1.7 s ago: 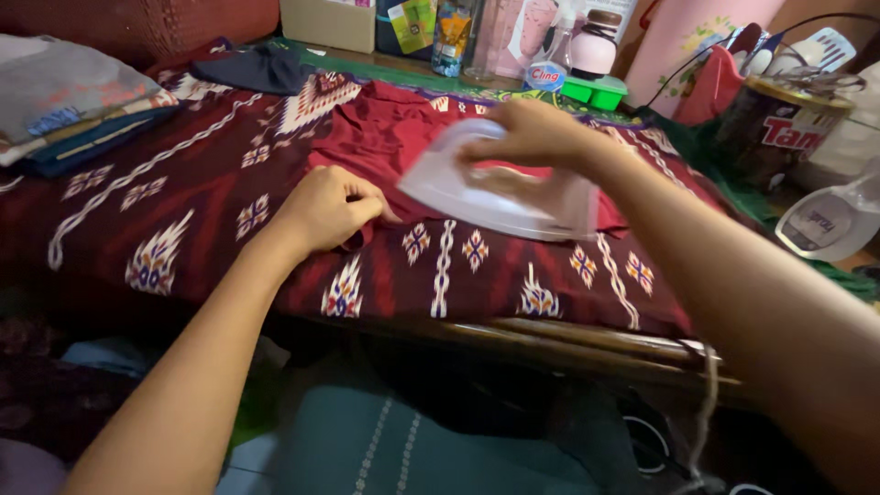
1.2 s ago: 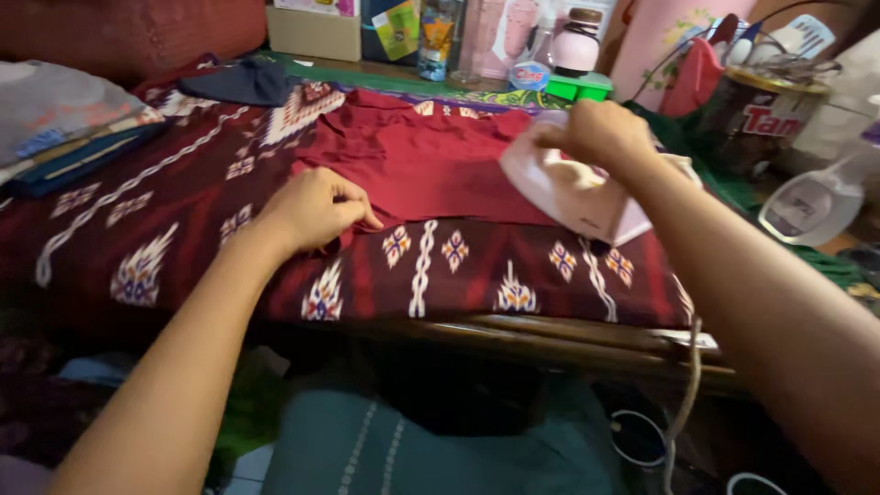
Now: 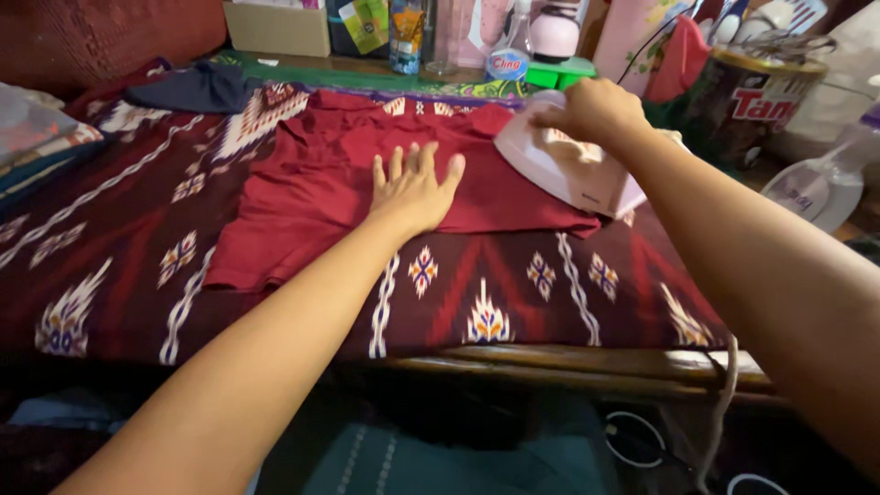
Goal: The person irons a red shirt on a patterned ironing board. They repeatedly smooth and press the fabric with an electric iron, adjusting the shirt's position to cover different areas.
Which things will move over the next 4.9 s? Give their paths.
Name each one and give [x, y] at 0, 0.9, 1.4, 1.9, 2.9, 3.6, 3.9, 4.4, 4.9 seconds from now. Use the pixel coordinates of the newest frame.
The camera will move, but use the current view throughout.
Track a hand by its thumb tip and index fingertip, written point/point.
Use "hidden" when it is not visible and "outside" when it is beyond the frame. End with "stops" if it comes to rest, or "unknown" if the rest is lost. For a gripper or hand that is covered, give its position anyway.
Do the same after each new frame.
pale lilac electric iron: [571, 161] [666, 167] [666, 167] [666, 167] [666, 167] [666, 167] [666, 167] [629, 163] [295, 201]
red shirt: [406, 179] [396, 188] [373, 191] [370, 230] [395, 211] [363, 235] stops
left hand: [460, 165]/[429, 143] [255, 203]/[214, 201] [256, 196]/[212, 172] [207, 233]/[195, 251] [250, 124]/[225, 118] [267, 140]/[256, 101] [330, 176]/[325, 157] [237, 147]/[238, 146] [76, 121]/[135, 118]
right hand: [532, 125]/[576, 124] [542, 240]/[534, 220] [538, 233]/[538, 220] [536, 197]/[547, 209] [505, 125]/[516, 120] [384, 157]/[381, 143] [488, 138]/[511, 108] [582, 118]/[613, 104] [229, 180]/[246, 123]

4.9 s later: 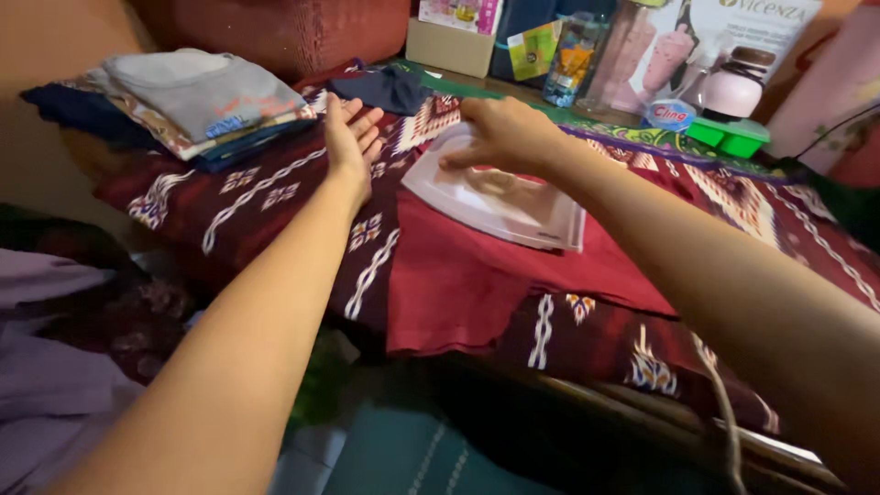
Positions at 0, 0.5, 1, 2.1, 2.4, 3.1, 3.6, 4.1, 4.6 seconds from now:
pale lilac electric iron: [498, 195] [496, 195] [499, 202] [548, 230] [665, 240] [556, 186] [498, 153] [515, 168] [501, 161]
left hand: [325, 94]/[356, 99] [318, 96]/[345, 101] [399, 185]/[362, 175] [404, 232]/[368, 147] [399, 233]/[410, 174] [399, 155]/[391, 134] [389, 154]/[376, 129] [405, 158]/[407, 142] [393, 147]/[410, 143]
right hand: [442, 165]/[461, 121] [441, 162]/[467, 124] [442, 167]/[469, 128] [487, 201]/[505, 161] [605, 198]/[635, 170] [510, 152]/[538, 127] [454, 125]/[476, 98] [475, 133]/[500, 115] [460, 132]/[482, 108]

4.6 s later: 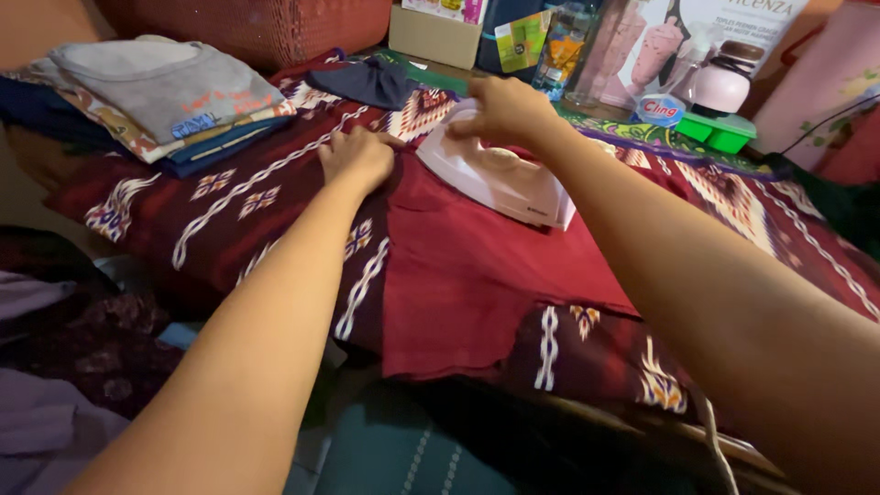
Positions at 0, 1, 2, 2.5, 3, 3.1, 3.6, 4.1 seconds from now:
pale lilac electric iron: [495, 168] [716, 258] [600, 172] [661, 190] [675, 216] [674, 206] [616, 176] [711, 220]
left hand: [380, 152]/[398, 147] [460, 198]/[457, 170] [489, 157]/[485, 140] [496, 163]/[488, 141] [527, 173]/[524, 152] [526, 177]/[522, 155] [518, 177]/[511, 153] [521, 180]/[513, 154]
right hand: [451, 137]/[473, 111] [661, 224]/[709, 208] [557, 139]/[599, 128] [619, 148]/[659, 150] [636, 174]/[679, 178] [629, 160]/[670, 166] [580, 136]/[614, 141] [670, 170]/[715, 169]

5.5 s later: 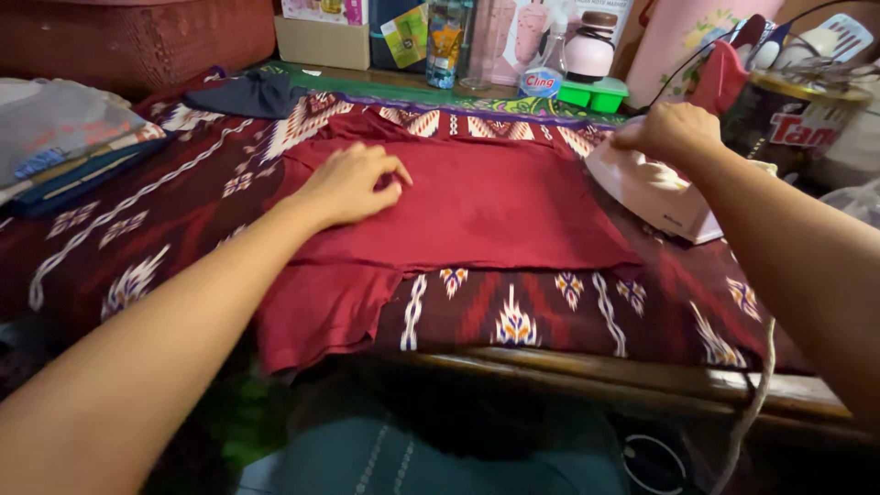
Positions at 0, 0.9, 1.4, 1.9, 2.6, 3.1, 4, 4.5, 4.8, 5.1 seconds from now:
pale lilac electric iron: [657, 190] [689, 199] [668, 184] [563, 182] [492, 163] [419, 167] [572, 154] stops
red shirt: [443, 213] [476, 263] [475, 268] [465, 274] [456, 262] [438, 272] [445, 270] [425, 281] [437, 274] [441, 282]
left hand: [398, 192]/[403, 184] [399, 268]/[396, 290] [340, 157]/[310, 152] [298, 150]/[278, 158] [301, 154]/[272, 163] [299, 159]/[279, 161] [297, 176]/[308, 161] [335, 126]/[308, 119] [337, 125]/[319, 130] [328, 131]/[331, 127]
right hand: [609, 143]/[658, 115] [635, 203]/[613, 206] [633, 145]/[679, 140] [529, 178]/[538, 141] [452, 150]/[469, 127] [373, 150]/[403, 130] [485, 136]/[499, 72] [353, 141]/[362, 140] [405, 123]/[410, 128] [411, 130]/[404, 123]

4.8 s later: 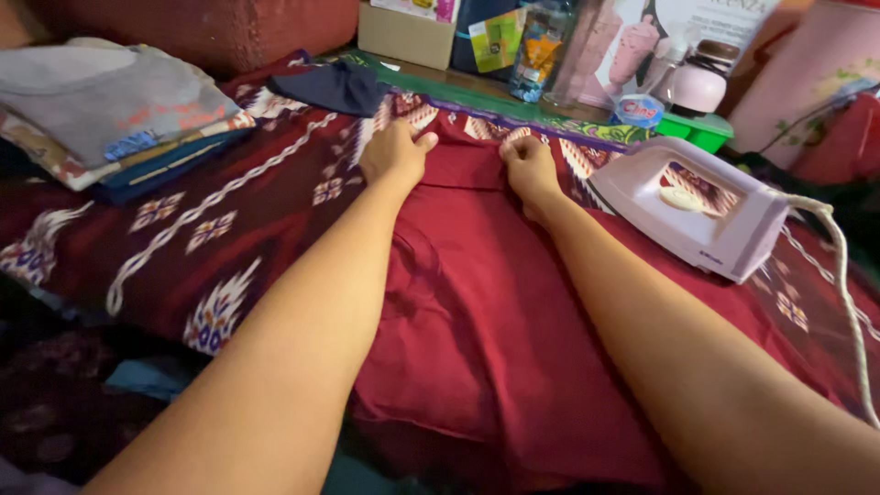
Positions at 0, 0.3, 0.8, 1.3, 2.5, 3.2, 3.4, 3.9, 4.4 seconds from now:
pale lilac electric iron: [690, 206] [690, 206] [690, 206] [690, 206] [469, 190] [462, 205] [448, 197] [527, 248] [474, 180]
left hand: [432, 137]/[410, 138] [421, 142]/[424, 137] [419, 159]/[433, 147] [411, 144]/[418, 129] [328, 150]/[326, 149] [313, 145]/[301, 131] [310, 148]/[296, 131] [372, 187]/[348, 158] [370, 200]/[364, 153]
right hand: [501, 144]/[503, 149] [503, 152]/[497, 144] [469, 157]/[470, 144] [596, 170]/[640, 117] [417, 152]/[461, 160] [410, 166]/[466, 162] [399, 159]/[448, 166] [485, 209]/[524, 206] [430, 145]/[482, 145]

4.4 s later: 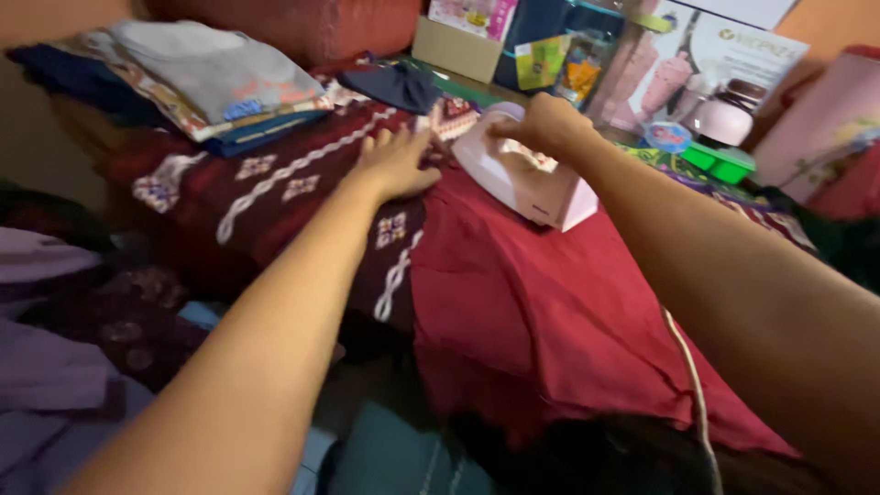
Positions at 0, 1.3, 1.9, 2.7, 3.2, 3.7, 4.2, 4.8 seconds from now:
pale lilac electric iron: [525, 170] [554, 166] [555, 155] [642, 184] [729, 216] [826, 266] outside outside
red shirt: [564, 305] [564, 305] [564, 305] [564, 305] [564, 305] [564, 305] [583, 289] [573, 293]
left hand: [436, 179]/[433, 140] [433, 179]/[440, 162] [435, 179]/[439, 162] [436, 174]/[441, 161] [439, 178]/[445, 164] [442, 176]/[441, 162] [456, 174]/[446, 163] [458, 167]/[430, 155]
right hand: [492, 136]/[535, 141] [522, 144]/[533, 143] [507, 132]/[536, 135] [571, 155]/[601, 147] [607, 175]/[626, 157] [717, 211]/[740, 205] [780, 240]/[838, 185] [645, 231]/[651, 231]

